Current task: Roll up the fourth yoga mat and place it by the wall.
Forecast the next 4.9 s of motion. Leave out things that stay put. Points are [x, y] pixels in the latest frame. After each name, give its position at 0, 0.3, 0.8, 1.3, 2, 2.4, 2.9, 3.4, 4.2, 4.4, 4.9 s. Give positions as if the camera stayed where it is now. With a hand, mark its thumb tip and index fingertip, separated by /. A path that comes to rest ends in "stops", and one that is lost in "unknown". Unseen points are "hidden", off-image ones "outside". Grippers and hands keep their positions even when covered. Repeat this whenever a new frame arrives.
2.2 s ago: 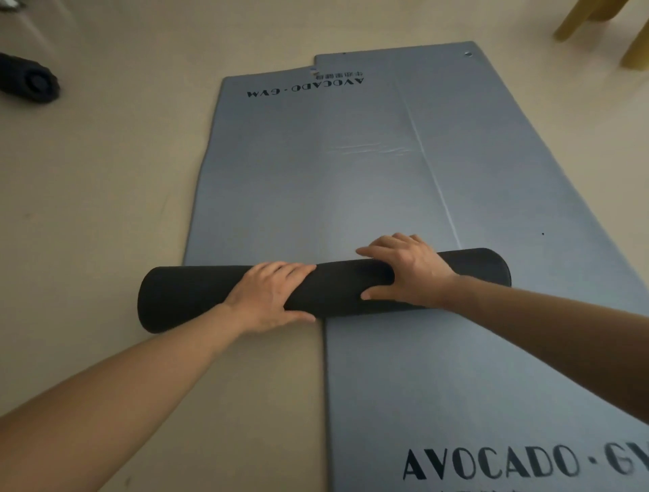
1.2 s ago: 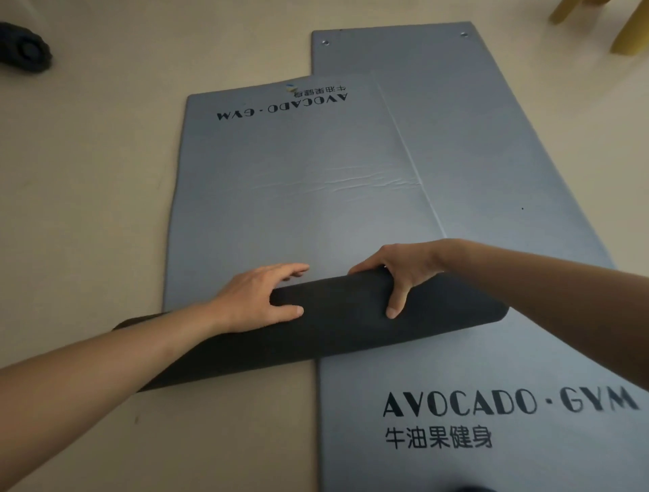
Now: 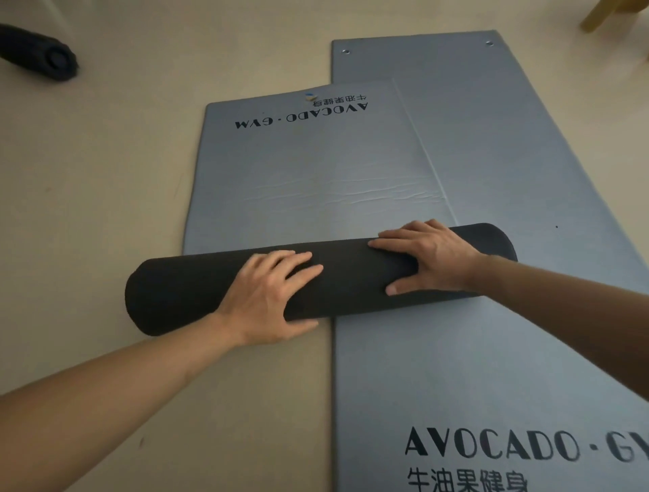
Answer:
grey-blue yoga mat with black underside: [319, 225] [317, 209] [317, 204] [317, 286] [304, 266] [305, 240] [304, 245] [318, 322] [310, 274] [308, 269] [305, 252]
left hand: [317, 321]/[317, 261] [310, 303]/[305, 220] [304, 290]/[306, 226] [298, 383]/[309, 308] [310, 383]/[309, 292] [308, 340]/[302, 247] [295, 329]/[301, 247] [293, 420]/[312, 321] [299, 340]/[311, 249] [296, 316]/[306, 236] [296, 302]/[297, 245]
right hand: [387, 289]/[371, 240] [375, 257]/[376, 215] [390, 272]/[367, 218] [410, 355]/[370, 286] [378, 270]/[379, 223] [388, 318]/[354, 245] [383, 310]/[343, 240] [411, 401]/[352, 315] [382, 334]/[362, 254] [385, 325]/[362, 252] [378, 298]/[351, 217]

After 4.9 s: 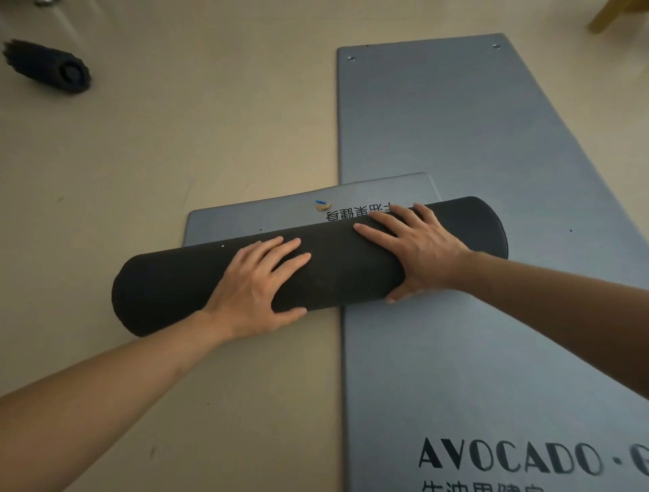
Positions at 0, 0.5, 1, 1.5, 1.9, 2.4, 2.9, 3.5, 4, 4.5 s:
grey-blue yoga mat with black underside: [314, 259] [315, 252] [335, 341] [326, 319] [322, 284] [319, 268] [313, 253] [337, 237] hidden hidden
left hand: [306, 310]/[306, 252] [290, 313]/[305, 235] [291, 402]/[321, 305] [319, 395]/[338, 320] [330, 327]/[335, 247] [357, 309]/[376, 257] [357, 281]/[368, 235] [365, 266]/[350, 210] unknown
right hand: [389, 305]/[360, 223] [392, 294]/[355, 217] [428, 389]/[375, 296] [408, 294]/[401, 233] [426, 309]/[416, 255] [421, 277]/[409, 229] [488, 247]/[490, 243] [487, 255]/[498, 240] unknown

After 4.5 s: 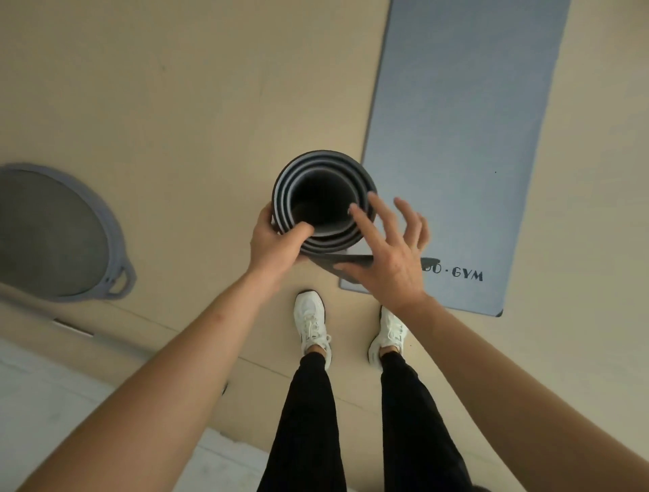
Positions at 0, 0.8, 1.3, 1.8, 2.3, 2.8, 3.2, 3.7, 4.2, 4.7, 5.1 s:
grey-blue yoga mat with black underside: [322, 205] [303, 207] [298, 218] [302, 255] [375, 362] [470, 481] outside outside outside outside outside
left hand: [309, 228]/[294, 204] [279, 234]/[272, 213] [264, 240]/[250, 198] [274, 265]/[255, 229] [395, 427]/[399, 372] outside outside outside outside outside outside
right hand: [337, 259]/[359, 205] [349, 210]/[367, 212] [322, 239]/[316, 213] [323, 269]/[337, 224] [446, 444]/[459, 390] outside outside outside outside outside outside

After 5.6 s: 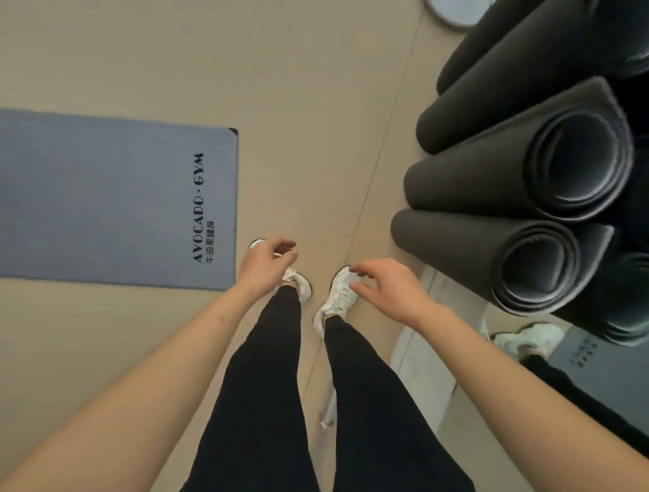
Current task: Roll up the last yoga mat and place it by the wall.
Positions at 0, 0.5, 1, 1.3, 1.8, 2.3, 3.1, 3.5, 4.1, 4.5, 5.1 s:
grey-blue yoga mat with metal eyelets: [117, 201] [117, 201] [117, 201] [117, 201] [173, 202] [127, 199] [119, 198] [120, 196] [113, 199] [103, 203] [95, 202]
left hand: [294, 254]/[295, 248] [170, 246]/[170, 240] [193, 220]/[186, 216] [234, 225]/[201, 214] [224, 226]/[218, 225] [165, 220]/[171, 228] [169, 224]/[161, 223] [189, 228]/[163, 229] [174, 226]/[162, 232] [168, 235]/[161, 240] [161, 234]/[149, 225]
right hand: [351, 283]/[349, 269] [221, 210]/[222, 202] [204, 193]/[198, 188] [231, 202]/[204, 202] [228, 209]/[207, 208] [173, 199]/[164, 209] [191, 199]/[164, 202] [184, 200]/[161, 199] [181, 184]/[158, 188] [177, 191]/[163, 191] [163, 195]/[153, 187]

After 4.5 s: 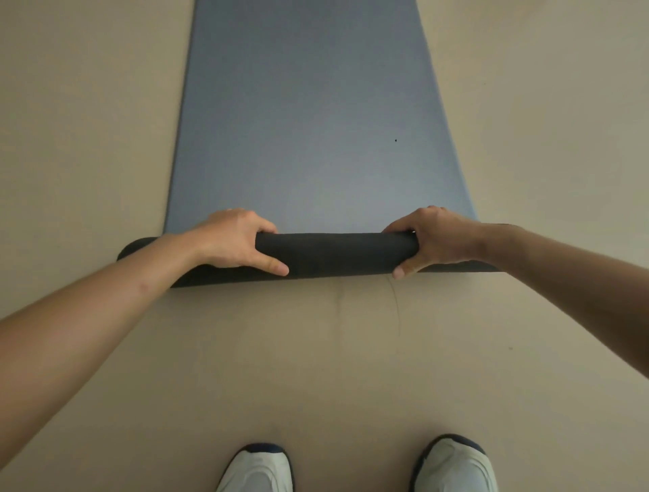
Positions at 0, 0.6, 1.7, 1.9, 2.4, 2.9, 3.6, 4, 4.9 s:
grey-blue yoga mat with metal eyelets: [317, 152] [323, 131] [317, 121] [321, 119] [322, 90] [325, 75] [319, 160] [314, 145] [309, 117]
left hand: [291, 269]/[276, 246] [291, 249]/[307, 224] [315, 228]/[313, 186] [316, 213]/[309, 179] [312, 214]/[313, 142] [309, 189]/[305, 141] [299, 285]/[304, 223] [305, 299]/[316, 216] [281, 242]/[305, 167]
right hand: [393, 276]/[383, 246] [374, 245]/[383, 225] [359, 240]/[360, 184] [359, 236]/[359, 178] [357, 179]/[354, 149] [387, 192]/[370, 142] [385, 274]/[363, 226] [375, 212]/[383, 178] [375, 218]/[354, 163]

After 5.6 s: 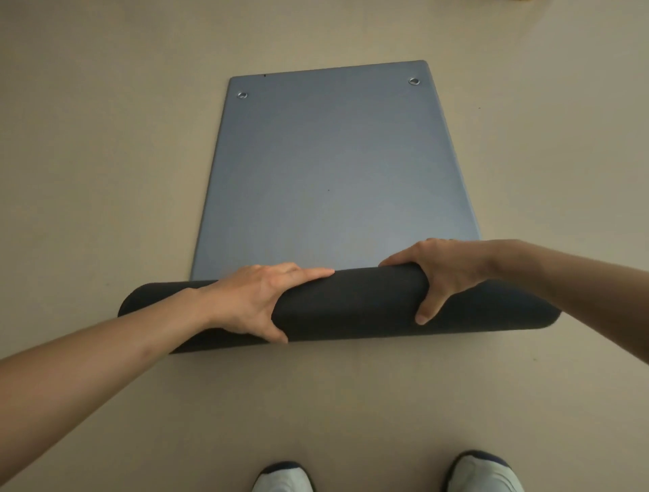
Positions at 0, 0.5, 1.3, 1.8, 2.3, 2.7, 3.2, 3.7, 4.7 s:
grey-blue yoga mat with metal eyelets: [337, 223] [336, 221] [336, 192] [336, 176] [345, 203] [351, 243] [345, 224] [349, 209] [348, 181]
left hand: [287, 341]/[328, 268] [296, 289]/[318, 231] [317, 297]/[315, 221] [309, 260]/[319, 192] [301, 276]/[324, 221] [317, 300]/[333, 238] [325, 328]/[330, 239] [324, 260]/[336, 200] [325, 231]/[336, 162]
right hand: [420, 321]/[381, 278] [407, 288]/[390, 241] [391, 274]/[365, 211] [404, 263]/[371, 200] [408, 274]/[372, 216] [427, 318]/[387, 243] [415, 270]/[400, 197] [395, 289]/[388, 212] [414, 234]/[386, 163]

